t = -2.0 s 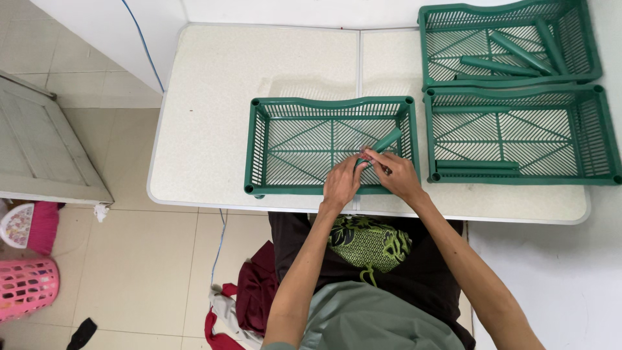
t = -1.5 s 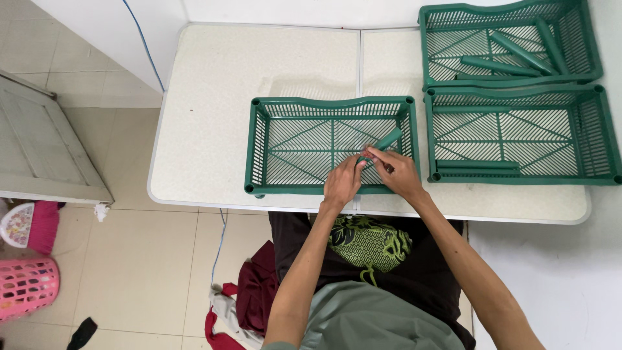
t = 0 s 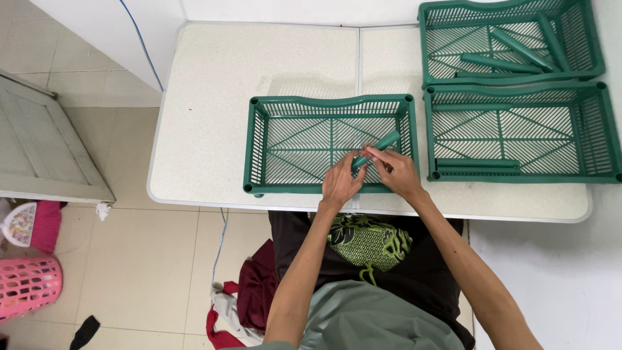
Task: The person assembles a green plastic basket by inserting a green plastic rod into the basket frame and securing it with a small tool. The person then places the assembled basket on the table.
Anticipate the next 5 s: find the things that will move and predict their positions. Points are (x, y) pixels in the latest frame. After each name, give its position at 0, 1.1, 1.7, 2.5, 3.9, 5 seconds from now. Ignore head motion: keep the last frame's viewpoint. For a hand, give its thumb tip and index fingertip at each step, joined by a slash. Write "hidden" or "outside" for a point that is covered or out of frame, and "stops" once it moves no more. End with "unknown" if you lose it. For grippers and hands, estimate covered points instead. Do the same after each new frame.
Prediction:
small pink hand tool: (369, 154) (381, 141) (391, 136) (379, 143) (387, 138) (372, 151)
right hand: (375, 158)/(368, 145) (384, 146)/(382, 132) (392, 142)/(393, 127) (381, 148)/(378, 134) (389, 144)/(388, 129) (379, 156)/(373, 143)

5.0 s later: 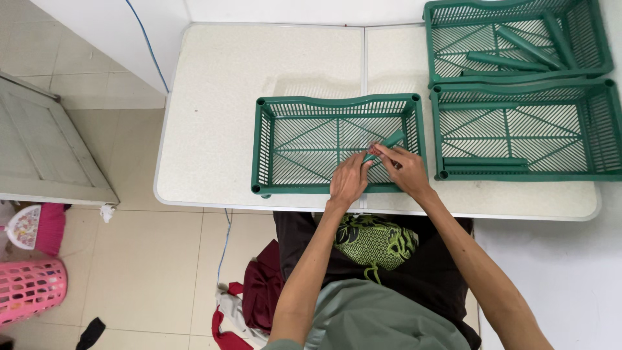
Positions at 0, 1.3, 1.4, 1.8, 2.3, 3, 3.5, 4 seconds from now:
small pink hand tool: (376, 152) (377, 148) (393, 137) (393, 136) (391, 137) (377, 149) (376, 149) (387, 139)
right hand: (383, 157)/(377, 143) (381, 154)/(377, 140) (393, 142)/(393, 127) (396, 142)/(395, 127) (393, 145)/(392, 130) (381, 154)/(377, 141) (381, 154)/(376, 141) (390, 144)/(389, 130)

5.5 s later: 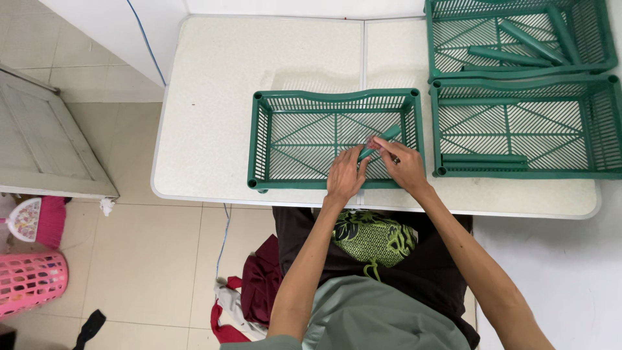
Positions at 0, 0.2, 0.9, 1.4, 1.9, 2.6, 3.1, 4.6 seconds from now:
small pink hand tool: (377, 146) (388, 135) (391, 133) (372, 148) (381, 140) (379, 143) (386, 139) (375, 147)
right hand: (382, 150)/(376, 136) (391, 143)/(389, 127) (393, 138)/(393, 123) (378, 155)/(373, 138) (384, 145)/(381, 130) (383, 147)/(380, 134) (387, 146)/(384, 131) (380, 153)/(375, 137)

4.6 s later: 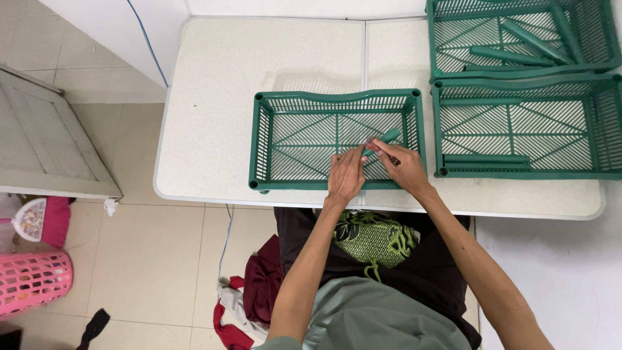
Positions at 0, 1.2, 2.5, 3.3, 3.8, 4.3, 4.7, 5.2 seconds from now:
small pink hand tool: (375, 148) (373, 151) (388, 135) (371, 149) (374, 147) (380, 142) (378, 143) (387, 137)
right hand: (380, 154)/(375, 138) (377, 154)/(372, 140) (391, 141)/(389, 125) (377, 156)/(371, 141) (378, 154)/(373, 138) (384, 146)/(380, 132) (382, 148)/(378, 134) (390, 142)/(389, 129)

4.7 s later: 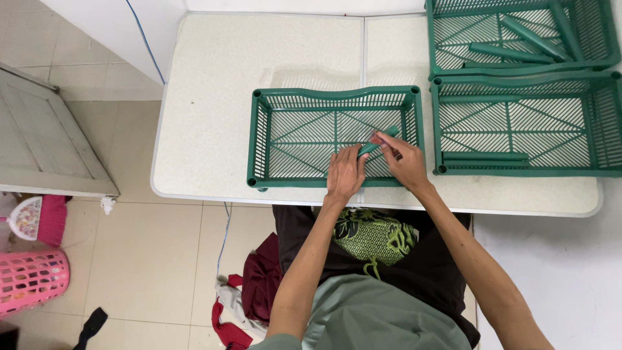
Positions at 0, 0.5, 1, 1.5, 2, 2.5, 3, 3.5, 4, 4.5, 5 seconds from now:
small pink hand tool: (379, 141) (388, 135) (391, 133) (388, 134) (383, 138) (373, 147) (375, 147) (377, 141) (392, 132) (391, 132) (377, 144)
right hand: (383, 145)/(379, 131) (391, 140)/(390, 126) (393, 138)/(393, 125) (390, 141)/(388, 126) (385, 144)/(383, 129) (378, 154)/(373, 138) (379, 153)/(374, 139) (382, 148)/(378, 134) (394, 139)/(393, 123) (394, 138)/(392, 122) (382, 149)/(377, 135)

